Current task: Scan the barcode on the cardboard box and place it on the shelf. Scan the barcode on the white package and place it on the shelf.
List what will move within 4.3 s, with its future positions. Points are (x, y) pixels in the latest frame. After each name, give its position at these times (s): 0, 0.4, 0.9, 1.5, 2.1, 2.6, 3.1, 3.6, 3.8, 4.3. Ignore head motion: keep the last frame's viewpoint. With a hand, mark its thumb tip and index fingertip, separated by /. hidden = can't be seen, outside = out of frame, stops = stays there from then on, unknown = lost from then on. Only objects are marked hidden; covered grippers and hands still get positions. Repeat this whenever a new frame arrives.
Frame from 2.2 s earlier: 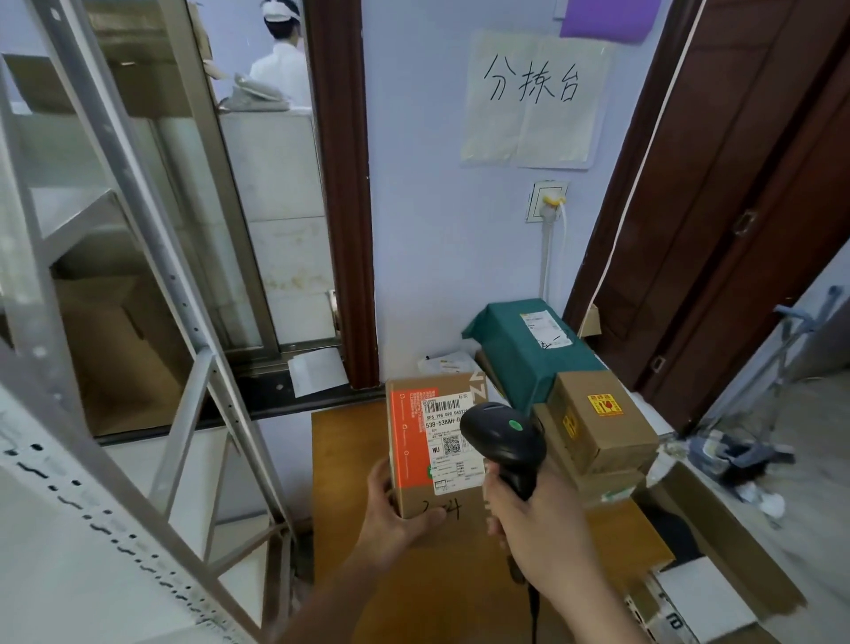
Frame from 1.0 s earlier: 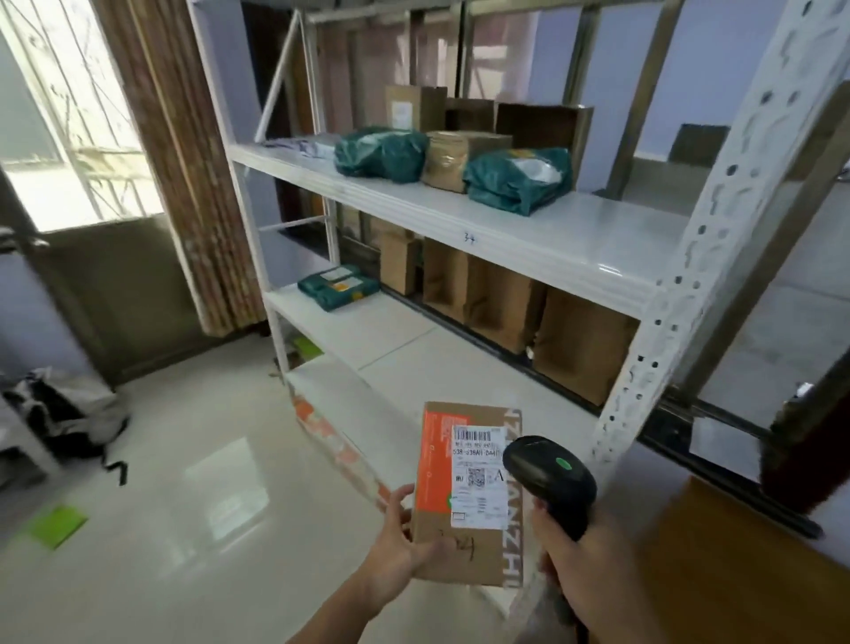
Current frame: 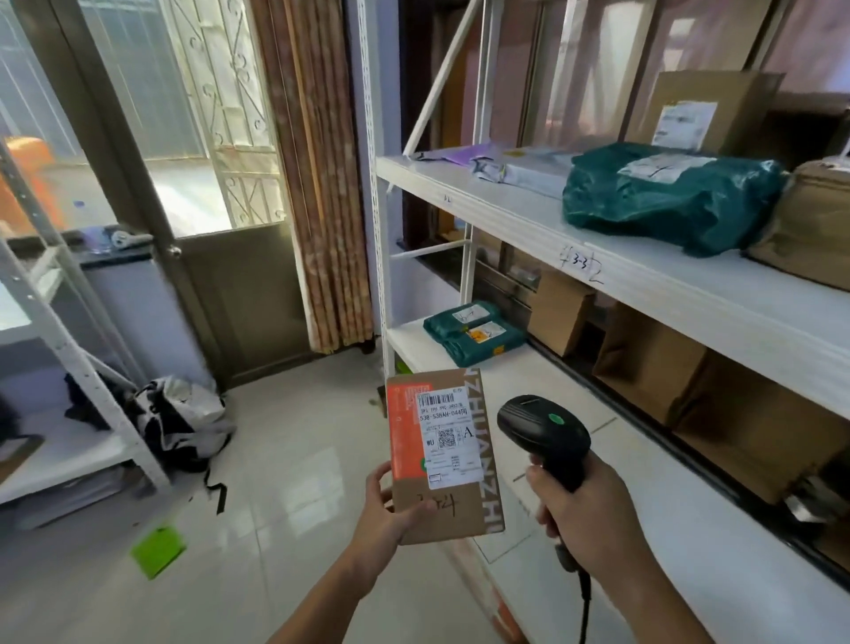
black handheld barcode scanner: (547, 433) (467, 341) (476, 318) (498, 317) (476, 329) (465, 323) (469, 345) (514, 373) (551, 412) outside
cardboard box with orange patch: (444, 454) (410, 363) (440, 338) (464, 340) (467, 337) (468, 331) (497, 322) (499, 315) (499, 315) hidden
left hand: (440, 514)/(401, 464) (405, 401)/(393, 383) (431, 369)/(431, 358) (457, 364)/(459, 369) (458, 352)/(454, 355) (443, 377)/(459, 371) (479, 352)/(506, 347) (527, 403)/(565, 390) (576, 458)/(631, 450) outside
right hand: (531, 471)/(532, 460) (453, 365)/(454, 361) (459, 334)/(461, 334) (482, 329)/(485, 330) (457, 337)/(461, 336) (446, 330)/(449, 333) (449, 351)/(454, 347) (487, 377)/(491, 380) (519, 413)/(523, 415) outside

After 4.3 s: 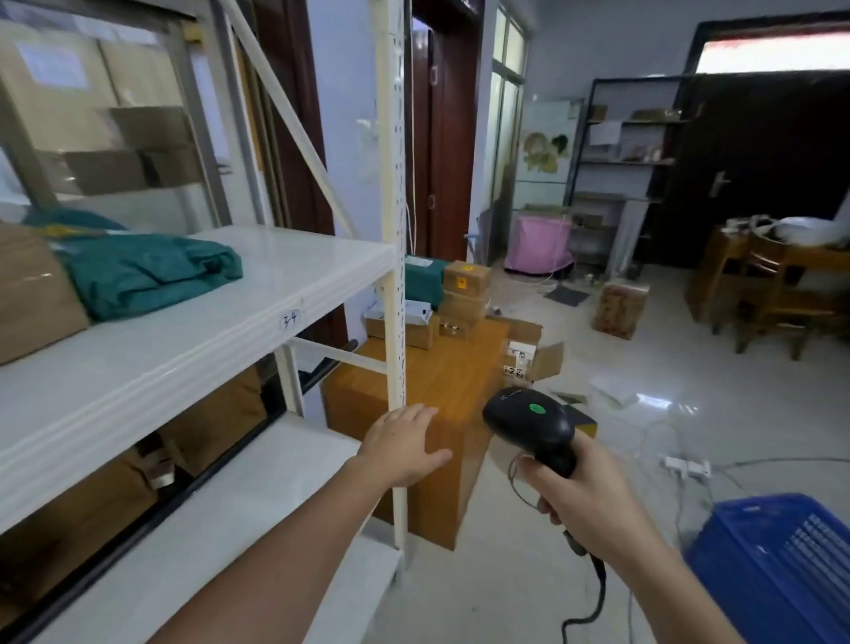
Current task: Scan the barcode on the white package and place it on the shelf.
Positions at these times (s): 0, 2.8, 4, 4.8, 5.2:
black handheld barcode scanner: (531, 424) (458, 264) (444, 262) (458, 270) (472, 272)
white plastic mailer package: (409, 312) (411, 297) (421, 280) (431, 293) (441, 297)
left hand: (454, 447)/(436, 401) (418, 312)/(411, 320) (439, 303)/(418, 298) (452, 316)/(429, 312) (460, 318)/(440, 319)
right hand: (523, 462)/(524, 453) (462, 272)/(461, 267) (447, 271)/(447, 268) (462, 281)/(464, 280) (479, 282)/(480, 282)

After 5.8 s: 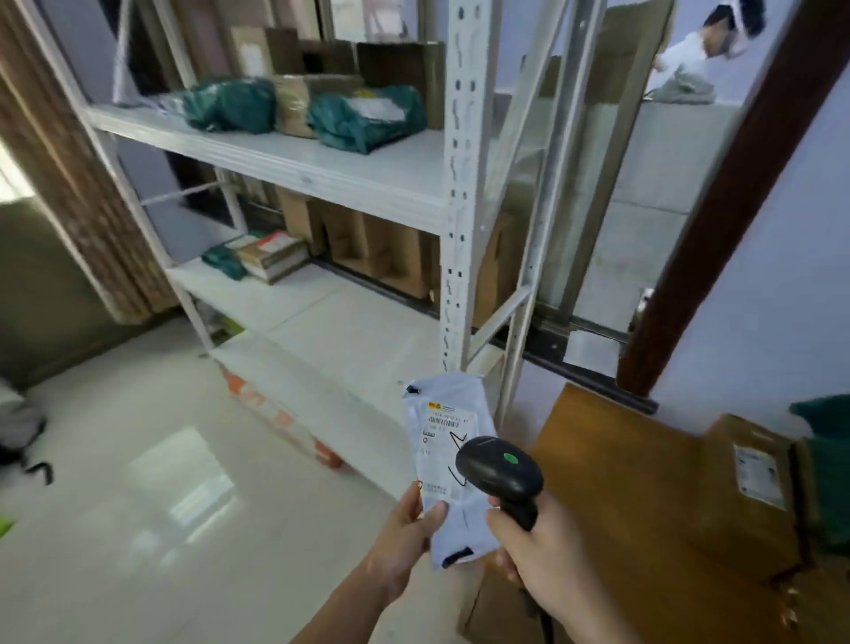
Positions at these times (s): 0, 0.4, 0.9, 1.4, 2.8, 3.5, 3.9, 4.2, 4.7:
black handheld barcode scanner: (501, 471) (268, 396) (147, 336) (138, 277) (224, 229) (227, 247) (219, 244) (219, 245) (229, 246)
white plastic mailer package: (452, 465) (251, 429) (144, 390) (135, 329) (238, 269) (251, 284) (238, 271) (247, 276) (269, 258)
left hand: (451, 508)/(446, 483) (236, 459)/(247, 441) (129, 411)/(134, 399) (122, 346)/(127, 338) (232, 280)/(233, 284) (244, 289)/(242, 298) (227, 305)/(234, 299) (221, 319)/(242, 309) (261, 289)/(277, 285)
right hand: (489, 515)/(492, 508) (259, 436)/(265, 438) (137, 363)/(149, 368) (132, 296)/(141, 303) (215, 239)/(215, 241) (213, 256)/(216, 257) (205, 253)/(208, 254) (207, 253)/(208, 253) (216, 253)/(218, 255)

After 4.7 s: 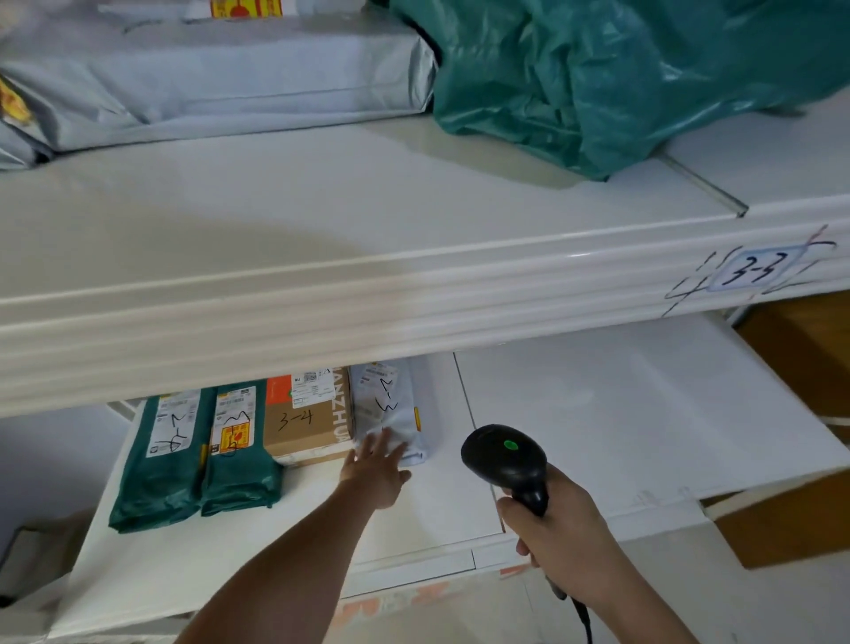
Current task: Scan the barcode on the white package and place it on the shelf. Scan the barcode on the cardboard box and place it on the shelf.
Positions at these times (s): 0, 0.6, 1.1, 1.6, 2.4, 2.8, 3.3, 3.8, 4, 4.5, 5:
black handheld barcode scanner: (507, 459) (654, 428) outside outside outside outside outside outside outside outside outside
left hand: (407, 467)/(407, 435) (529, 411)/(514, 366) outside outside outside outside outside outside outside outside outside
right hand: (508, 503)/(515, 503) (656, 477)/(658, 470) outside outside outside outside outside outside outside outside outside

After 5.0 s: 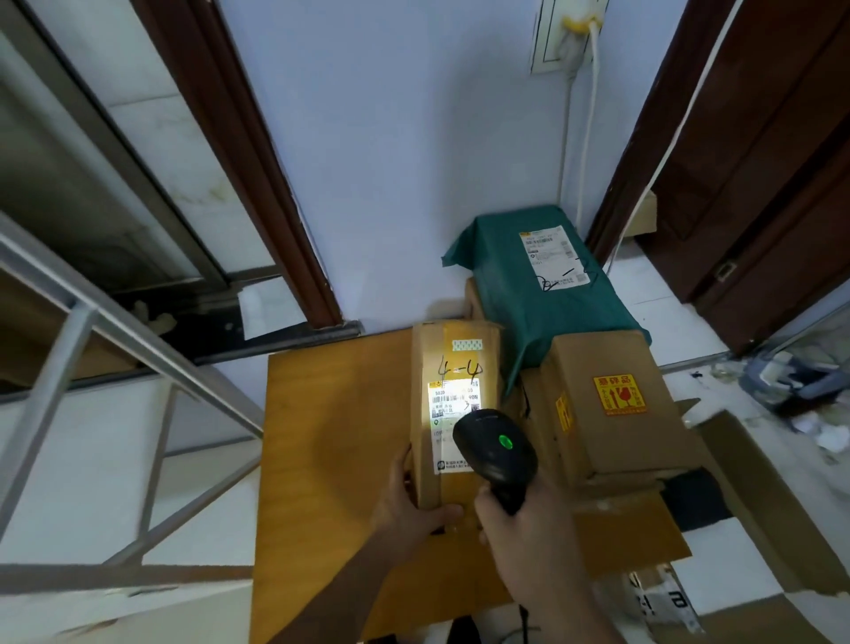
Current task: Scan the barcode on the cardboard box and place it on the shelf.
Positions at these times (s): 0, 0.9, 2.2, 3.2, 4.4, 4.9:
black handheld barcode scanner: (497, 451) (486, 489) outside outside outside outside
long cardboard box marked 4-4: (454, 418) (438, 442) outside (304, 628) (320, 604) outside
left hand: (465, 512)/(413, 444) (457, 558)/(383, 475) outside outside outside outside
right hand: (475, 497)/(479, 492) (464, 541)/(467, 542) outside outside outside outside

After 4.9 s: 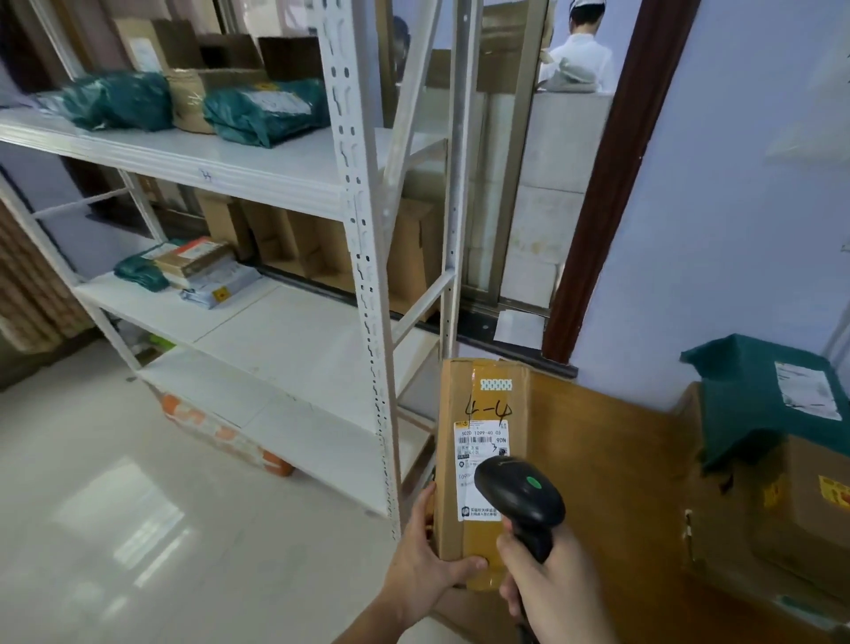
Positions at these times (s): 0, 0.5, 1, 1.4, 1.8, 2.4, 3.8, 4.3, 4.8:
black handheld barcode scanner: (522, 495) (254, 456) (87, 392) (86, 320) (76, 292) (117, 255) (166, 267) (169, 266) (183, 317)
long cardboard box marked 4-4: (482, 467) (221, 461) (76, 420) (82, 357) (67, 319) (131, 280) (209, 271) (188, 253) hidden
left hand: (493, 565)/(440, 480) (256, 545)/(209, 492) (109, 491)/(71, 460) (104, 415)/(77, 396) (84, 367)/(71, 354) (124, 314)/(132, 320) (208, 291)/(202, 301) (214, 289)/(236, 279) (259, 371)/(300, 367)
right hand: (501, 540)/(508, 532) (239, 507)/(245, 498) (77, 430)/(78, 421) (76, 344)/(83, 342) (68, 313)/(71, 311) (105, 271)/(108, 270) (149, 275)/(157, 275) (150, 276)/(155, 277) (165, 327)/(167, 331)

